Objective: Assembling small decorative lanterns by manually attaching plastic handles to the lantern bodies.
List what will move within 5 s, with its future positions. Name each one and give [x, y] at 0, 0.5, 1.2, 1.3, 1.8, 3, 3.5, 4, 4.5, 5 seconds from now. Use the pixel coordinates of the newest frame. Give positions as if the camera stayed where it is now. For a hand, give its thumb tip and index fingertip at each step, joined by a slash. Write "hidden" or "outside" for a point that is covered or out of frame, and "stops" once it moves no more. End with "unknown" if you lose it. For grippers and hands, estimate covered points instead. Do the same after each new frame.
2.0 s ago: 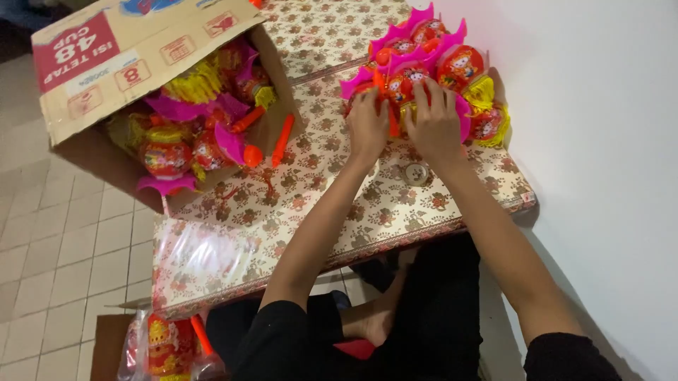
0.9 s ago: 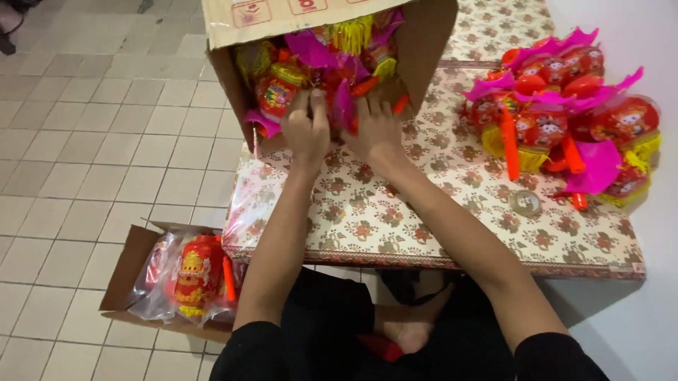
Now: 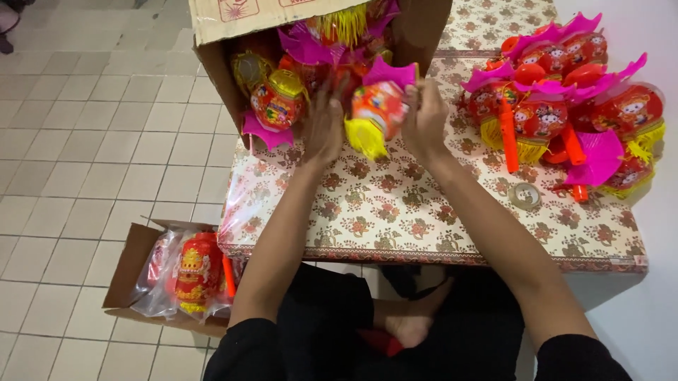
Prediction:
red lantern with pink roof and yellow fringe: [378, 106] [474, 93] [458, 88] [451, 99] [433, 127] [432, 116] stops
orange plastic stick handle: [378, 108] [387, 121] [375, 123] [369, 119] [379, 120] [388, 134] stops
left hand: [336, 97]/[346, 76] [369, 120]/[365, 79] [384, 124]/[383, 107] [374, 116]/[377, 103] [386, 123]/[384, 124] [395, 145]/[388, 125] [398, 143]/[391, 123] [397, 142]/[388, 123] [391, 132]/[387, 129] [400, 148]/[391, 127]
right hand: [403, 90]/[401, 97] [459, 98]/[450, 88] [477, 80]/[468, 84] [468, 75]/[465, 85] [440, 104]/[431, 103] [405, 132]/[402, 119] [401, 123]/[402, 120] [401, 125]/[409, 129] stops

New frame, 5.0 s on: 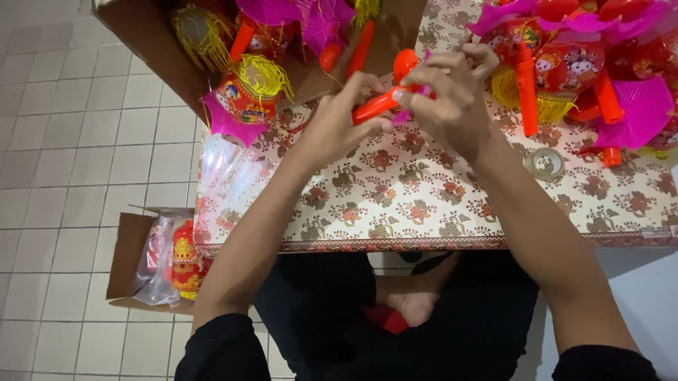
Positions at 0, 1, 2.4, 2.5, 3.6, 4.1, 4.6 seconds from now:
orange plastic stick handle: [376, 106] [372, 96] [372, 94] [374, 95] [337, 59] [326, 74] [333, 69]
left hand: [392, 122]/[380, 94] [370, 97]/[381, 82] [378, 108]/[383, 75] [381, 110]/[386, 76] [337, 74]/[337, 52] [320, 61]/[338, 48] [331, 75]/[321, 38]
right hand: [391, 89]/[405, 98] [386, 111]/[388, 97] [408, 86]/[407, 80] [401, 92]/[399, 86] [407, 92]/[398, 89] [359, 135]/[350, 104] [376, 110]/[374, 92]

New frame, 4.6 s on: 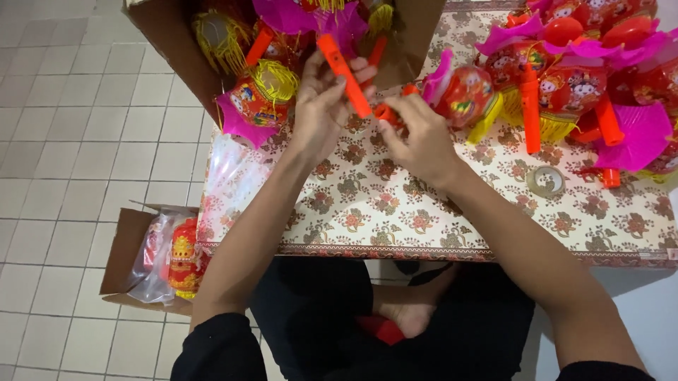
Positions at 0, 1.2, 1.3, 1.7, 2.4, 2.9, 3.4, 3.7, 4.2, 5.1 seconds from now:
orange plastic stick handle: [344, 76] [371, 101] [373, 99] [381, 116] [381, 109] [379, 106] [381, 107] [389, 109] [392, 107] [378, 104]
left hand: [342, 83]/[335, 47] [377, 97]/[391, 76] [376, 99]/[388, 85] [379, 114]/[384, 136] [380, 121]/[381, 106] [380, 114]/[377, 101] [381, 118]/[376, 103] [378, 110]/[380, 110] [383, 106]/[369, 113] [382, 104]/[388, 92]
right hand: [384, 119]/[383, 101] [408, 108]/[394, 91] [405, 100]/[405, 68] [408, 111]/[398, 99] [404, 112]/[402, 94] [406, 104]/[415, 104] [409, 100]/[418, 100] [407, 103]/[413, 103] [421, 87]/[421, 123] [445, 68]/[444, 57]

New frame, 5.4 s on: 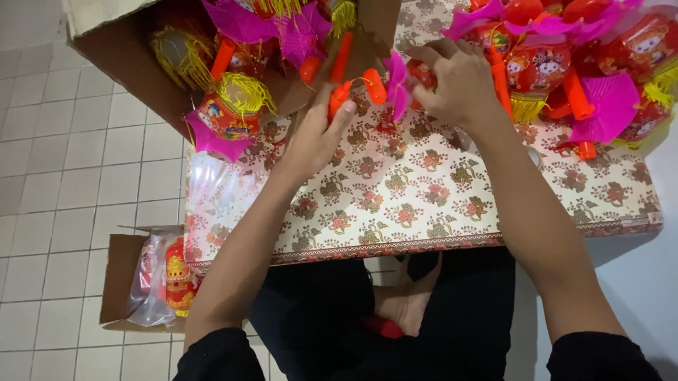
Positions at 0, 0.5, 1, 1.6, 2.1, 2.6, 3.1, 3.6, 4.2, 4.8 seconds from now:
red lantern with pink roof and yellow fringe: [420, 80] [396, 86] [389, 90] [368, 83] [341, 73] [335, 68] [332, 65] [348, 73] [325, 60] [358, 68]
orange plastic stick handle: [338, 104] [335, 133] [353, 131] [329, 119] [321, 116] [315, 112] [310, 111] [325, 120] [308, 113] [329, 120]
left hand: [352, 101]/[348, 100] [321, 93]/[351, 99] [362, 142]/[355, 83] [367, 129]/[347, 73] [354, 110]/[319, 64] [347, 100]/[303, 56] [343, 96]/[302, 49] [360, 108]/[330, 59] [345, 94]/[300, 52] [350, 102]/[323, 56]
right hand: [407, 79]/[404, 50] [419, 70]/[405, 78] [407, 90]/[393, 90] [405, 75]/[391, 70] [419, 69]/[417, 59] [441, 40]/[436, 38] [418, 55]/[417, 52] [371, 95]/[386, 79] [366, 107]/[363, 119] [392, 88]/[395, 52]

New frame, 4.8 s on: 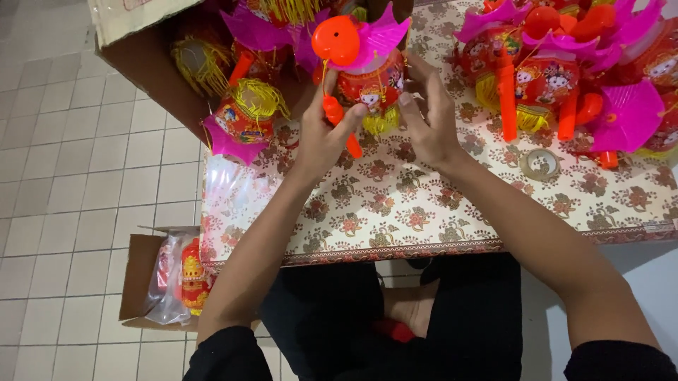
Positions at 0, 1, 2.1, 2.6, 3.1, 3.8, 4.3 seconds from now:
red lantern with pink roof and yellow fringe: [370, 74] [351, 71] [359, 97] [333, 92] [362, 120] [361, 90] [394, 80]
orange plastic stick handle: [341, 125] [331, 122] [331, 151] [310, 150] [324, 163] [330, 141] [333, 129]
left hand: [362, 107]/[336, 63] [350, 104]/[317, 61] [345, 115]/[352, 86] [302, 107]/[309, 81] [329, 123]/[334, 103] [334, 114]/[340, 88] [341, 94]/[351, 88]
right hand: [404, 93]/[407, 58] [378, 112]/[381, 112] [408, 110]/[420, 68] [368, 134]/[373, 137] [396, 98]/[387, 101] [396, 133]/[398, 65] [417, 92]/[410, 64]

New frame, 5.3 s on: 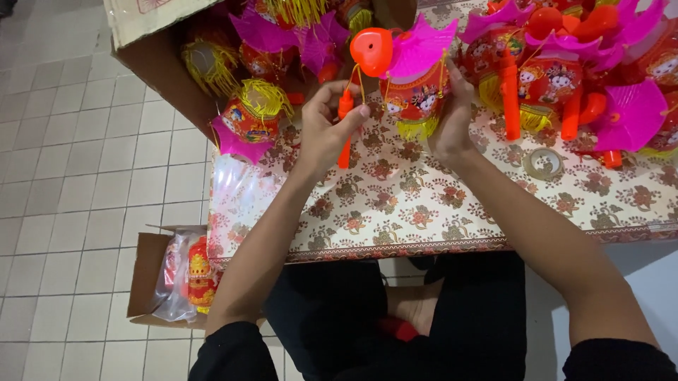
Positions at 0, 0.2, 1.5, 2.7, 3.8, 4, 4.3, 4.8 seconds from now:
red lantern with pink roof and yellow fringe: [416, 80] [419, 78] [421, 98] [438, 81] [424, 76] [422, 73] [401, 65] [359, 74]
orange plastic stick handle: [345, 127] [349, 125] [357, 138] [367, 109] [343, 88] [339, 85] [337, 90] [306, 87]
left hand: [367, 107]/[360, 93] [374, 116]/[365, 89] [386, 125]/[379, 101] [388, 134]/[374, 133] [352, 104]/[358, 104] [349, 98]/[357, 93] [367, 107]/[354, 84] [359, 107]/[301, 67]
right hand: [455, 72]/[435, 53] [464, 71]/[428, 58] [454, 71]/[403, 61] [459, 63]/[414, 56] [459, 65]/[415, 54] [457, 62]/[414, 49] [433, 75]/[436, 52] [387, 106]/[400, 80]

